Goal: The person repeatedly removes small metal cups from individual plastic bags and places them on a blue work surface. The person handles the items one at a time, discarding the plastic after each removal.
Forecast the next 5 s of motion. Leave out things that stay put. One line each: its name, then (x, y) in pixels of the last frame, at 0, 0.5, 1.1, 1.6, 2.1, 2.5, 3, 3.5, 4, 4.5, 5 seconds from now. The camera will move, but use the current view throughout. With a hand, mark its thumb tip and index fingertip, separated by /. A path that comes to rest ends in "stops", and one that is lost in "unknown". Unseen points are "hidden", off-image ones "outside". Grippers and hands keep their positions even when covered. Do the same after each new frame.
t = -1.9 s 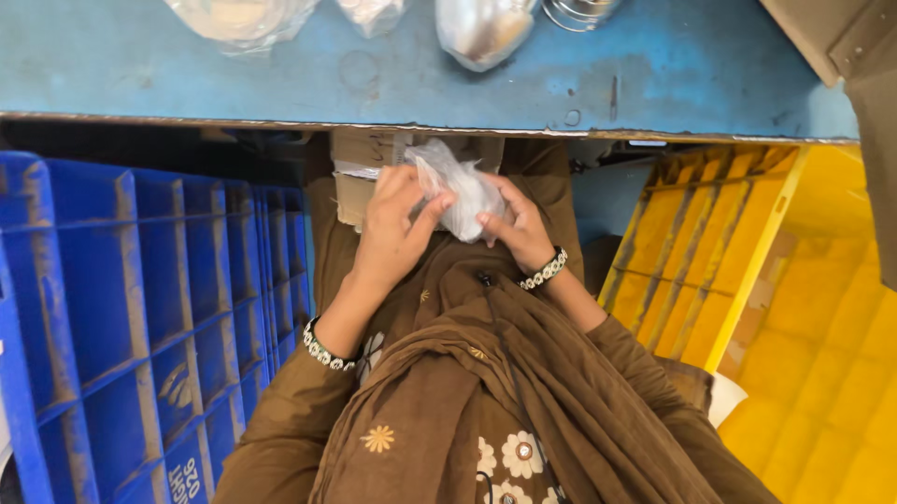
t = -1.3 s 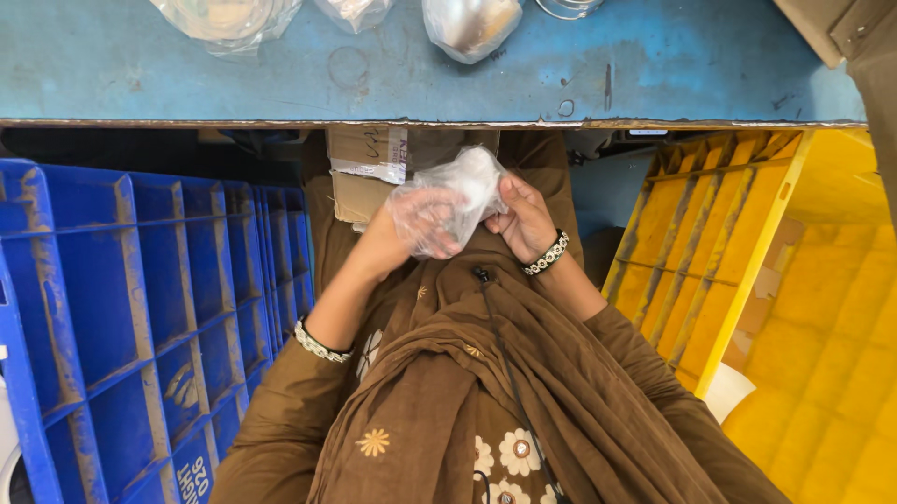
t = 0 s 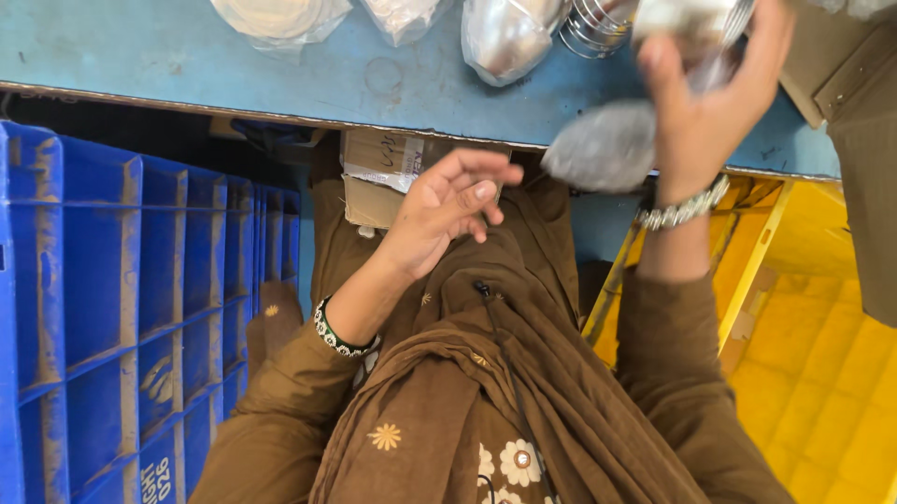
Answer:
shiny metal cup: (690, 20) outside outside hidden hidden hidden hidden hidden hidden hidden hidden
clear plastic bag: (605, 146) (601, 93) (490, 163) (476, 242) (489, 252) (499, 259) (473, 267) (481, 257) (486, 261) (475, 278) (474, 284)
shiny metal cup: (505, 49) (505, 49) (470, 78) (464, 174) (464, 210) (428, 191) (440, 193) (444, 205) (436, 219) (432, 214) (441, 211)
clear plastic bag: (502, 59) (502, 59) (466, 78) (462, 170) (464, 206) (448, 192) (441, 185) (444, 196) (445, 208) (436, 197) (445, 192)
left hand: (485, 191)/(500, 166) (455, 189)/(467, 182) (440, 184)/(451, 174) (455, 201)/(451, 141) (473, 240)/(470, 177) (392, 189)/(414, 157) (436, 203)/(423, 157) (429, 202)/(434, 165) (428, 194)/(440, 185) (407, 185)/(435, 173) (416, 184)/(444, 175)
right hand: (643, 63)/(734, 2) (613, 19)/outside (491, 115)/(507, 104) (471, 223)/(477, 211) (462, 232)/(465, 216) (524, 206)/(524, 204) (467, 206)/(467, 185) (471, 196)/(480, 172) (484, 210)/(498, 214) (471, 234)/(477, 233) (482, 210)/(468, 194)

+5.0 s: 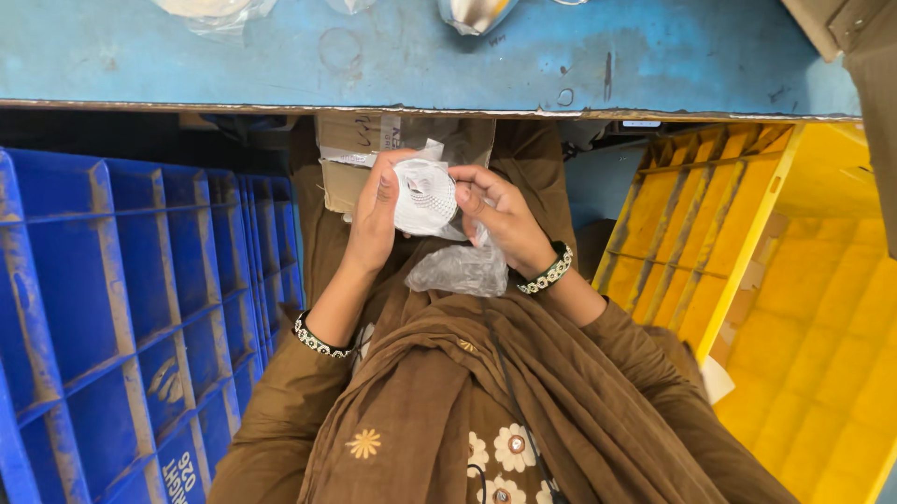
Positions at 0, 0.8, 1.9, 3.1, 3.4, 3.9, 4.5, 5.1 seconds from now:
clear plastic bag: (460, 270) (459, 287) hidden (569, 73) (536, 109) (560, 104) (710, 14) (673, 16)
shiny metal cup: (422, 196) (425, 248) hidden hidden hidden hidden hidden hidden
clear plastic bag: (425, 175) (436, 234) (401, 209) (402, 228) (402, 177) (467, 122) (440, 68) (447, 64)
shiny metal cup: (476, 15) (476, 15) (476, 15) (465, 47) (486, 82) (524, 82) (578, 7) outside
left hand: (385, 172)/(418, 159) (428, 212)/(439, 209) (361, 170)/(369, 166) (390, 182)/(398, 177) (404, 124)/(400, 83) (572, 0)/outside outside (455, 7)/outside
right hand: (461, 193)/(447, 176) (461, 222)/(442, 228) unknown

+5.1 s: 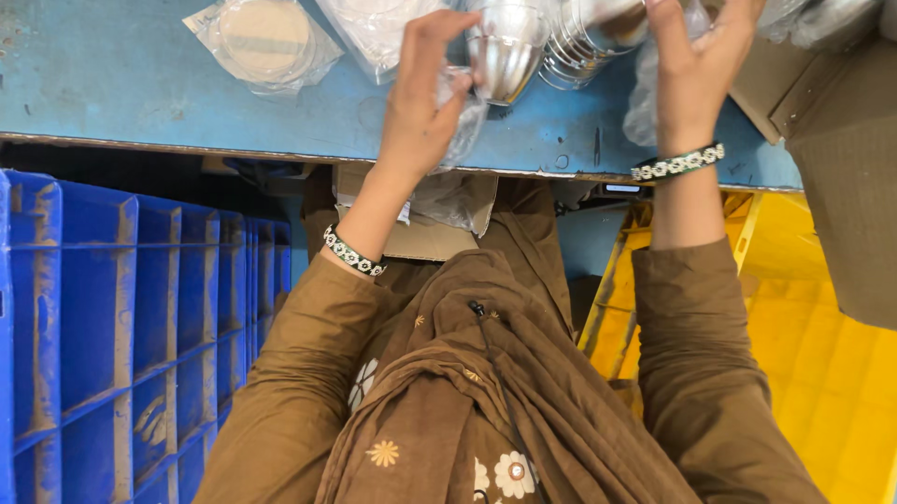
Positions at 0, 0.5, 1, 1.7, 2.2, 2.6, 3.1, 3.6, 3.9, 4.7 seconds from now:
clear plastic bag: (646, 95) (602, 134) (595, 119) (716, 195) (735, 150) (606, 144) (585, 135) (533, 151) (552, 137) (575, 139)
clear plastic bag: (460, 123) (457, 124) (454, 127) (461, 138) (462, 140) (451, 160) (435, 176) (440, 162) (403, 144) (416, 160)
shiny metal cup: (505, 67) (508, 69) (506, 64) (628, 99) (629, 64) (640, 70) stops
shiny metal cup: hidden hidden hidden (481, 63) (480, 72) (490, 76) (474, 101) (515, 85) (533, 54) (457, 62)
clear plastic bag: hidden hidden hidden (485, 57) (486, 68) (489, 67) (473, 90) (482, 83) (478, 59) (514, 128)
stack of plastic-wrapped metal cups: (507, 20) (494, 19) (492, 25) (488, 41) stops
left hand: (469, 79)/(468, 25) (467, 88)/(475, 56) (469, 74)/(469, 59) (486, 99)/(457, 38) (483, 97)/(460, 60) (478, 93)/(459, 78) (453, 99)/(472, 77) (436, 82)/(425, 77) (368, 60)/(371, 72) (418, 64)/(425, 71)
right hand: (657, 1)/outside (478, 122)/(551, 48) (476, 89)/(537, 22) (603, 114)/(657, 69) (615, 92)/(653, 36) (507, 125)/(534, 91) (515, 102)/(520, 96) (563, 79)/(560, 81) (603, 68)/(597, 73) (602, 81)/(600, 74)

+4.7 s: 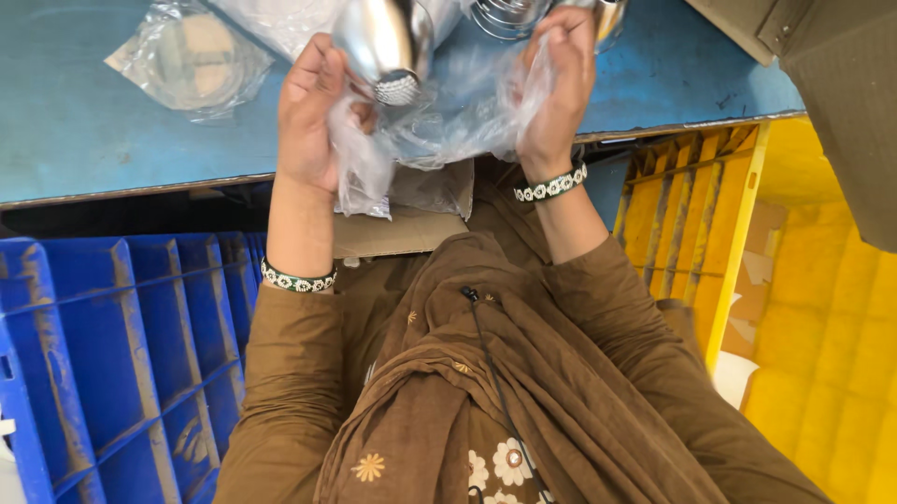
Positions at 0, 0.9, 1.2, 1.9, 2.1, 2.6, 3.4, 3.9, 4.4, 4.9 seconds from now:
clear plastic bag: (530, 109) (699, 94) (595, 139) (408, 308) (397, 256) hidden hidden hidden hidden hidden
clear plastic bag: (360, 161) (381, 184) (419, 170) (385, 290) (386, 254) hidden hidden hidden hidden hidden
shiny metal cup: (385, 49) (596, 10) (579, 10) stops
clear plastic bag: (460, 109) (596, 139) (538, 220) (402, 330) (400, 271) hidden hidden hidden hidden hidden
stack of plastic-wrapped metal cups: (393, 22) (393, 22) (393, 22) (393, 22) (393, 22) (393, 22) (393, 22) outside (399, 40) (390, 55)
left hand: (337, 60)/(351, 65) (381, 84)/(396, 77) (386, 100)/(397, 89) (413, 286)/(401, 256) (394, 239)/(383, 228) (427, 163)/(422, 161) (443, 181)/(437, 167) (418, 239)/(423, 206) (447, 138)/(437, 100) (416, 207)/(411, 195)
right hand: (546, 41)/(544, 33) (602, 10)/outside (666, 90)/(622, 96) (382, 231)/(396, 247) (399, 231)/(398, 221) (434, 220)/(434, 205) (444, 136)/(450, 94) (410, 50)/outside (387, 106)/outside (398, 116)/outside

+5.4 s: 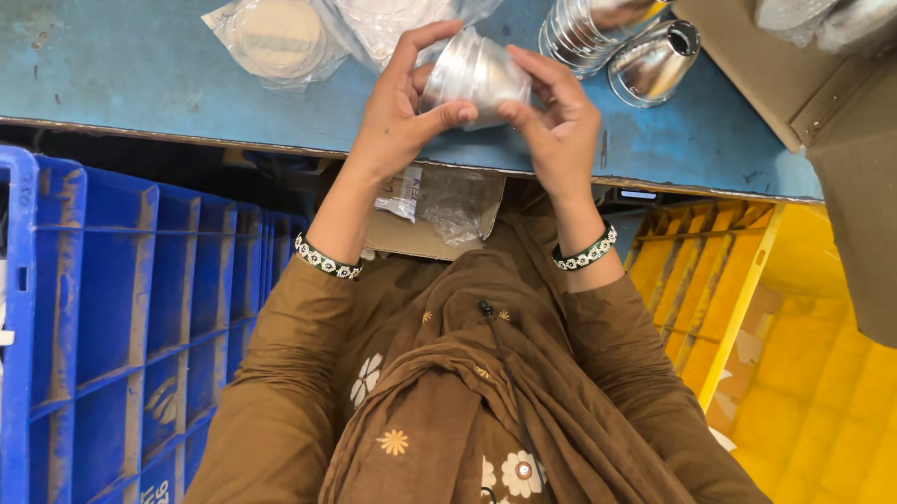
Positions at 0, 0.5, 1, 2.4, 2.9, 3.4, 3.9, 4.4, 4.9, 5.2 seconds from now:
shiny metal cup: (502, 87) (496, 74) (575, 74) (563, 112) (539, 123) (539, 128) (727, 86) (682, 58) (670, 65) (670, 65)
clear plastic bag: (505, 90) (504, 76) (578, 68) (557, 104) (543, 115) (602, 155) (664, 141) (675, 127) (557, 149) (506, 149)
plastic-wrapped metal cup: hidden hidden (471, 64) (474, 64) (474, 64) (474, 64) (474, 64) (474, 64) (458, 46) (365, 26)
left hand: (477, 113)/(455, 22) (461, 92)/(451, 52) (426, 51)/(426, 30) (529, 165)/(540, 160) (515, 148)/(524, 132) (496, 144)/(511, 126) (483, 153)/(507, 126) (443, 145)/(442, 114) (484, 86)/outside (377, 55)/(339, 7)
right hand: (505, 105)/(520, 55) (520, 91)/(530, 84) (612, 77)/(616, 64) (617, 72)/(599, 78) (601, 79)/(589, 86) (617, 131)/(658, 79) (699, 106)/(742, 78) (666, 84)/(743, 38) (541, 148)/(547, 141) (488, 130)/(498, 116)

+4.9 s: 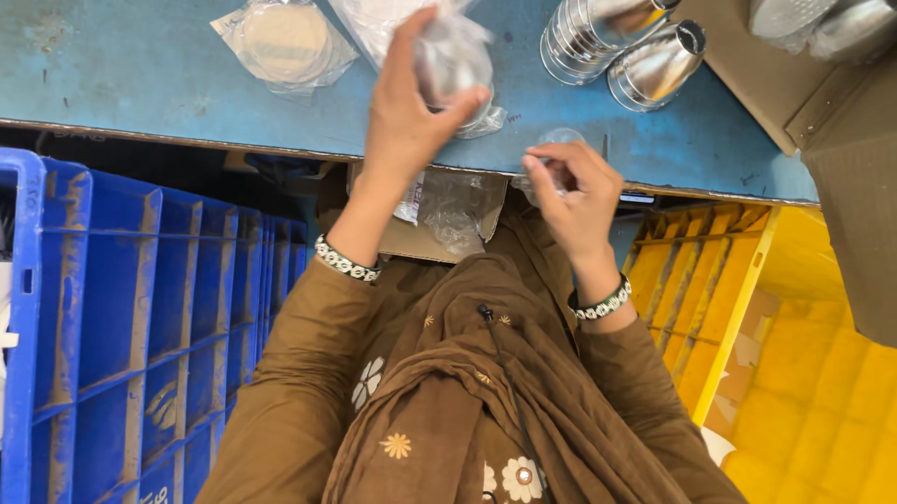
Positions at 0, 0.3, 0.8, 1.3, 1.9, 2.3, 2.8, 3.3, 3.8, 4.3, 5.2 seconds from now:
clear plastic bag: (549, 157) (500, 157) (506, 165) (511, 172) (506, 188) (502, 222) (497, 263) (483, 256) (491, 265) (490, 258) (480, 261)
plastic-wrapped metal cup: (453, 59) (363, 39) (470, 166) (453, 184) (461, 203) (448, 201) (452, 206) (447, 210) (456, 213) (450, 213) (446, 214)
left hand: (479, 97)/(428, 15) (375, 67)/(338, 21) (467, 187)/(452, 136) (461, 206)/(434, 164) (442, 201)/(442, 177) (433, 195)/(438, 175) (428, 193)/(441, 184) (431, 198)/(441, 191) stops
right hand: (534, 156)/(540, 149) (483, 138)/(492, 125) (464, 187)/(470, 159) (464, 202)/(478, 183) (458, 208)/(466, 194) (458, 204)/(459, 196) (457, 219)/(455, 205) (449, 221)/(451, 212) (457, 232)/(459, 225) (467, 229)/(460, 217) (454, 229)/(455, 220)

